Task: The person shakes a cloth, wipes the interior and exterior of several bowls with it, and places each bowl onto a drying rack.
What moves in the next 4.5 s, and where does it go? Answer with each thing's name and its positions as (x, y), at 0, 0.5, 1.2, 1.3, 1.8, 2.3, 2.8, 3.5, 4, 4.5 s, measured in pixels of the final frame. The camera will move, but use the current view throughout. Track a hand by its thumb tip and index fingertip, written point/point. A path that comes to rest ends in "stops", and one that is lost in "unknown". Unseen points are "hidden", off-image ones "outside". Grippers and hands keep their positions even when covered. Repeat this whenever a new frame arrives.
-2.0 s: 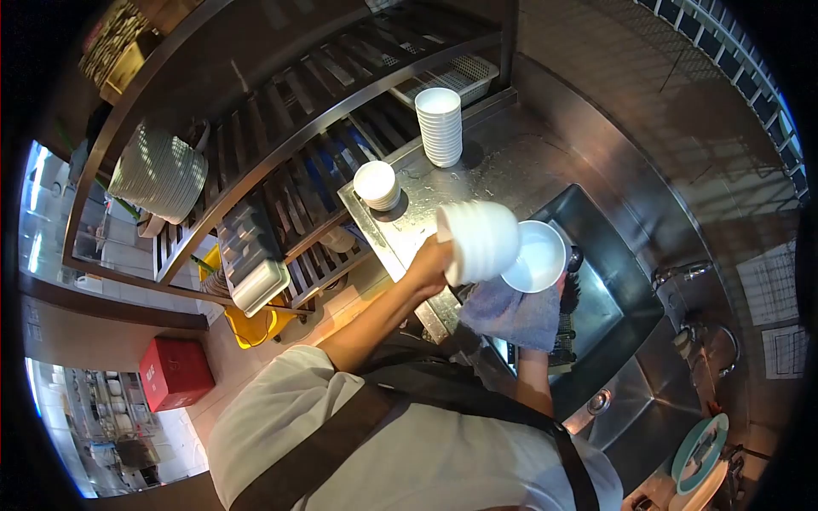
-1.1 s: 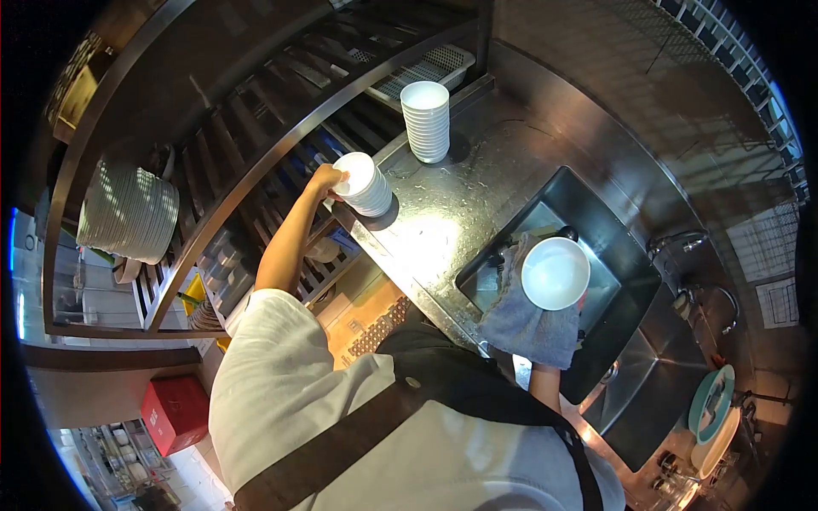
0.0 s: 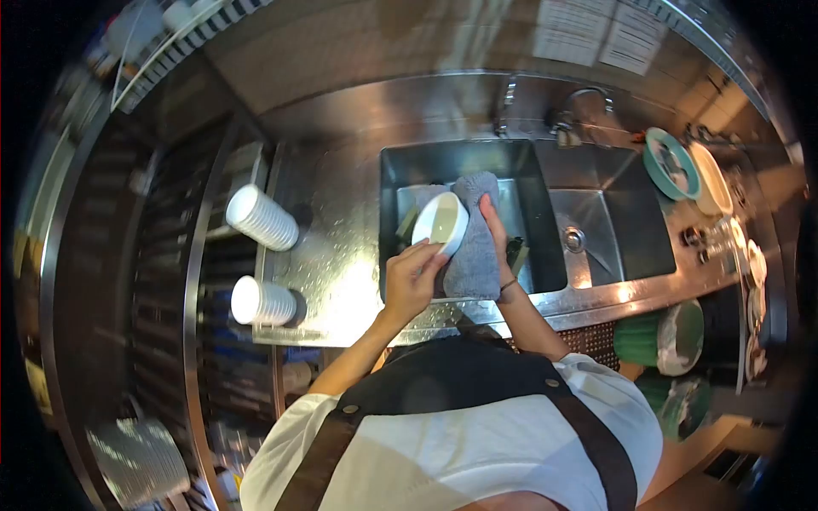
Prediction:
blue-grey cloth: (473, 249) (513, 275) (462, 272) (437, 284) (424, 272) (359, 276) hidden hidden hidden hidden
white bowl: (441, 225) (475, 231) (439, 240) (431, 236) (386, 281) (244, 190) (240, 203) stops
left hand: (439, 255)/(441, 245) (480, 203)/(498, 219) (429, 215)/(451, 218) (421, 229)/(431, 216) (362, 273)/(374, 270) (248, 210)/(246, 206) (243, 216)/(242, 214) (269, 13)/outside outside outside
right hand: (484, 197)/(450, 197) (487, 279)/(496, 240) (435, 287)/(443, 251) (427, 262)/(430, 240) (390, 243)/(386, 243) (380, 218)/(342, 233) unknown

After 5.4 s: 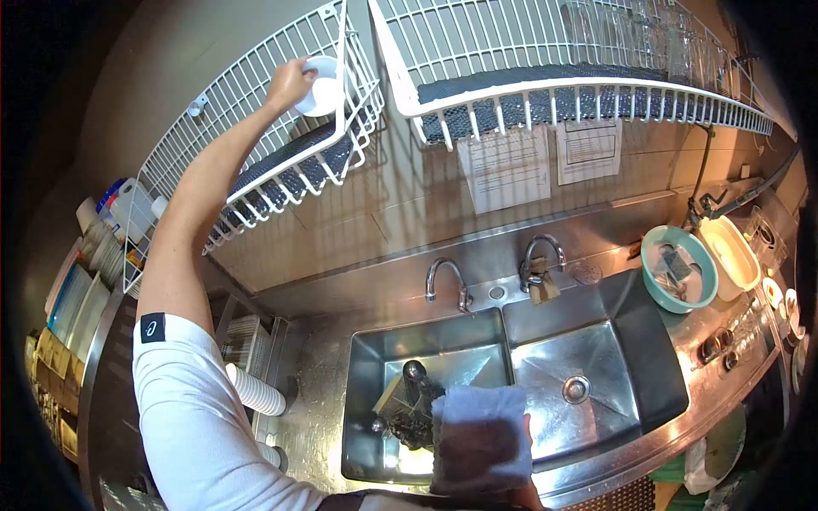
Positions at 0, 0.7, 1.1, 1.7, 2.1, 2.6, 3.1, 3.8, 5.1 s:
blue-grey cloth: hidden hidden hidden hidden hidden hidden hidden (272, 466) (301, 483)
small stack of white bowls: (320, 87) (134, 243) (218, 431) (237, 444) (238, 438) hidden hidden hidden hidden
white bowl: hidden hidden hidden hidden hidden (223, 442) (214, 444) (255, 462) (278, 475)
left hand: (313, 74)/(317, 64) (111, 236)/(125, 220) (205, 436)/(207, 429) (222, 448)/(223, 444) (221, 444)/(223, 441) (214, 444)/(211, 438) (214, 453)/(214, 453) (240, 463)/(250, 462) (267, 471)/(272, 453)

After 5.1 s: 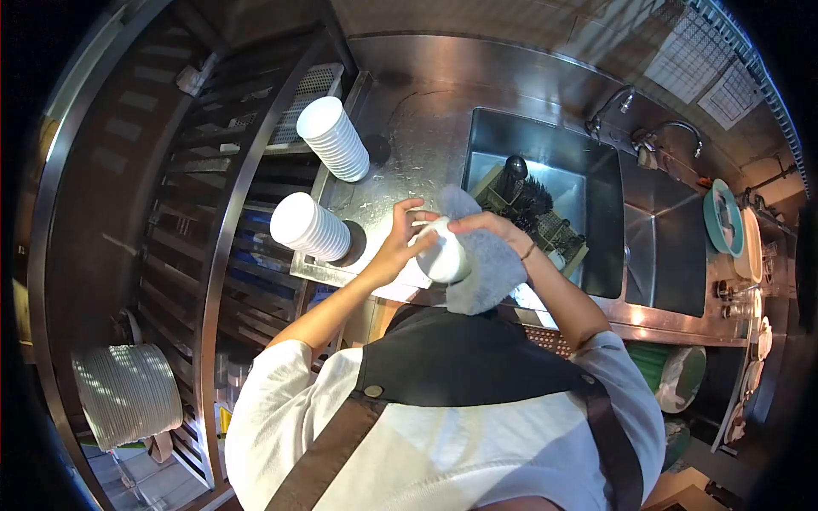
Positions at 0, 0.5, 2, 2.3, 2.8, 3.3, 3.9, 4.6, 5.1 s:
blue-grey cloth: (483, 262) (450, 248) (435, 214) (454, 240) (491, 268) (485, 270) (478, 254) (499, 280) (504, 240)
white bowl: (442, 252) (426, 185) hidden hidden (416, 203) (416, 203) (416, 203) (416, 203) hidden
white bowl: (293, 218) (293, 218) (395, 217) (414, 212) (443, 262) (474, 225) (468, 214) (463, 270) (410, 190)
left hand: (439, 242)/(434, 214) (432, 212)/(431, 212) (423, 256)/(422, 246) (442, 253)/(440, 240) (414, 239)/(430, 231) (460, 221)/(475, 211) (446, 203)/(467, 201) (439, 247)/(460, 252) (415, 212)/(414, 212)
right hand: (453, 223)/(442, 228) (484, 216)/(471, 213) (452, 198)/(407, 209) (472, 198)/(418, 207) (485, 285)/(468, 233) (464, 276)/(470, 242) (468, 253)/(460, 230) (479, 244)/(466, 245) (543, 206)/(504, 207)

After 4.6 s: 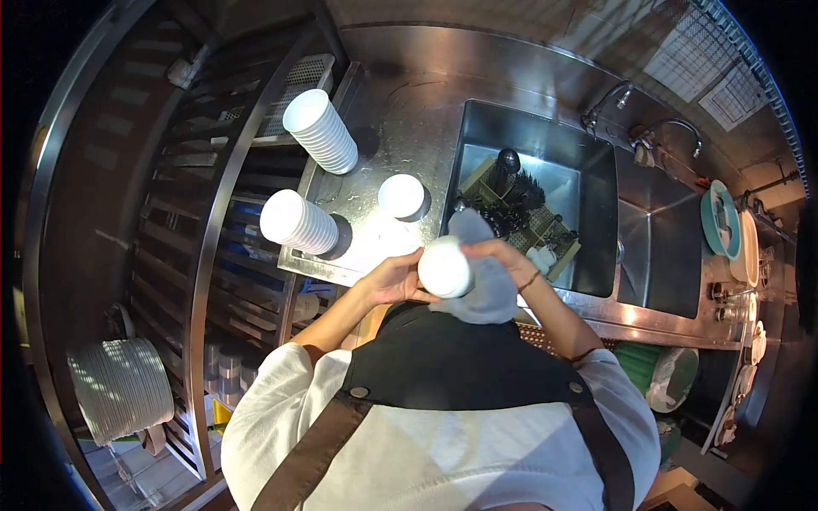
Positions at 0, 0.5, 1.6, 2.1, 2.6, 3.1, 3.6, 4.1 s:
blue-grey cloth: (483, 278) (488, 238) hidden (418, 221) (480, 257) (458, 261) (465, 262) (441, 239)
white bowl: (446, 267) (395, 185) (398, 190) stops
white bowl: (282, 216) (282, 216) (279, 216) (349, 206) (434, 227) (433, 221) (432, 243) (439, 182)
left hand: (422, 243)/(444, 248) (400, 206)/(399, 207) (291, 232)/(289, 224) (356, 243)/(351, 232) (398, 192)/(424, 195) (420, 206)/(442, 195) (439, 253)/(435, 203) (427, 218)/(426, 204)
right hand: (463, 241)/(451, 241) (530, 203)/(490, 203) unknown

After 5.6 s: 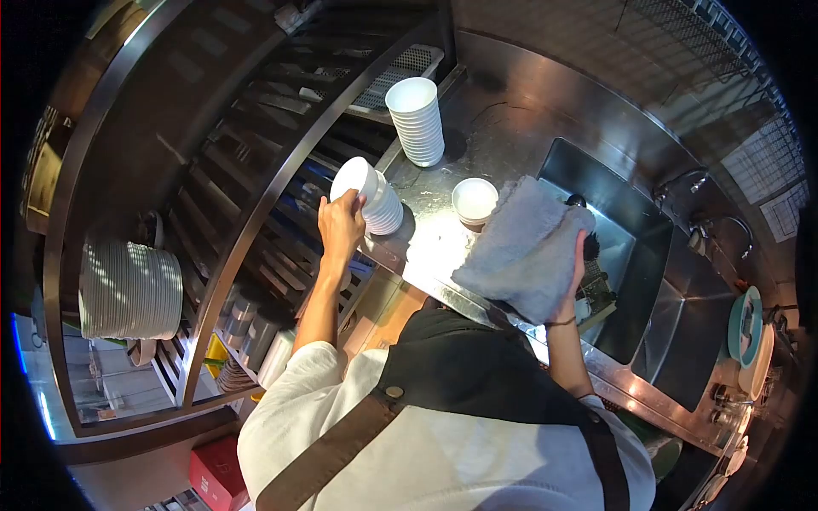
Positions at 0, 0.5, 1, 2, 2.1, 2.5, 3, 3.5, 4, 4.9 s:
blue-grey cloth: (525, 249) (554, 254) (548, 298) (526, 284) (524, 294) (553, 282) (548, 276) (576, 265) (548, 248) (576, 263)
white bowl: (354, 183) (530, 232) (516, 277) (518, 247) (515, 259) (524, 256) (476, 192) stops
white bowl: hidden (368, 193) (368, 193) (368, 193) (368, 193) (368, 193) (368, 193) (368, 193) (358, 184) (546, 252)
left hand: (361, 197)/(359, 198) (523, 276)/(533, 264) (524, 236)/(542, 261) (515, 220)/(530, 224) (520, 241)/(529, 233) (501, 253)/(521, 248) (471, 216)/(472, 214) (436, 205)/(439, 185) (366, 197)/(363, 197) (514, 219)/(525, 232)
right hand: (586, 232)/(552, 215) (584, 231)/(536, 215) (527, 327)/(526, 292) (506, 281)/(518, 257) (534, 253)/(524, 248) (565, 243)/(559, 234) (608, 268)/(571, 247) (629, 258)/(601, 228) (611, 238)/(574, 213) (573, 266)/(575, 229)

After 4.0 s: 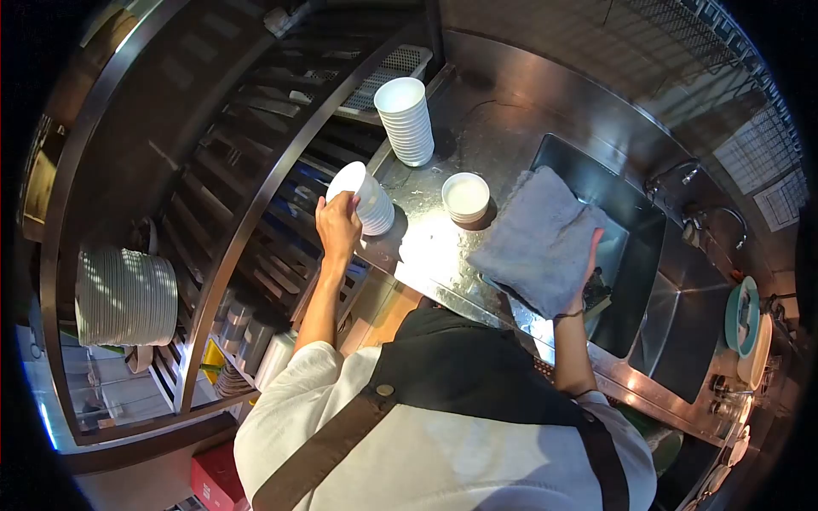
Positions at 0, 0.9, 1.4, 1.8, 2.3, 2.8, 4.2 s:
blue-grey cloth: (539, 243) (568, 257) (510, 277) (516, 259) (534, 305) (506, 274) (480, 235)
white bowl: (348, 185) (536, 247) (507, 237) (495, 234) (503, 272) (474, 185) hidden
white bowl: hidden (369, 196) (369, 196) (369, 196) (369, 196) (369, 196) (454, 202)
left hand: (356, 197)/(354, 198) (503, 214)/(514, 227) (492, 213)/(510, 220) (480, 201)/(504, 214) (500, 266)/(506, 226) (474, 206)/(474, 203) (466, 240)/(466, 229)
right hand: (602, 231)/(564, 207) (564, 259)/(566, 223) (494, 291)/(501, 251) (492, 287)/(492, 247) (525, 268)/(504, 260) (556, 249)/(523, 246) (479, 225)/(467, 213)

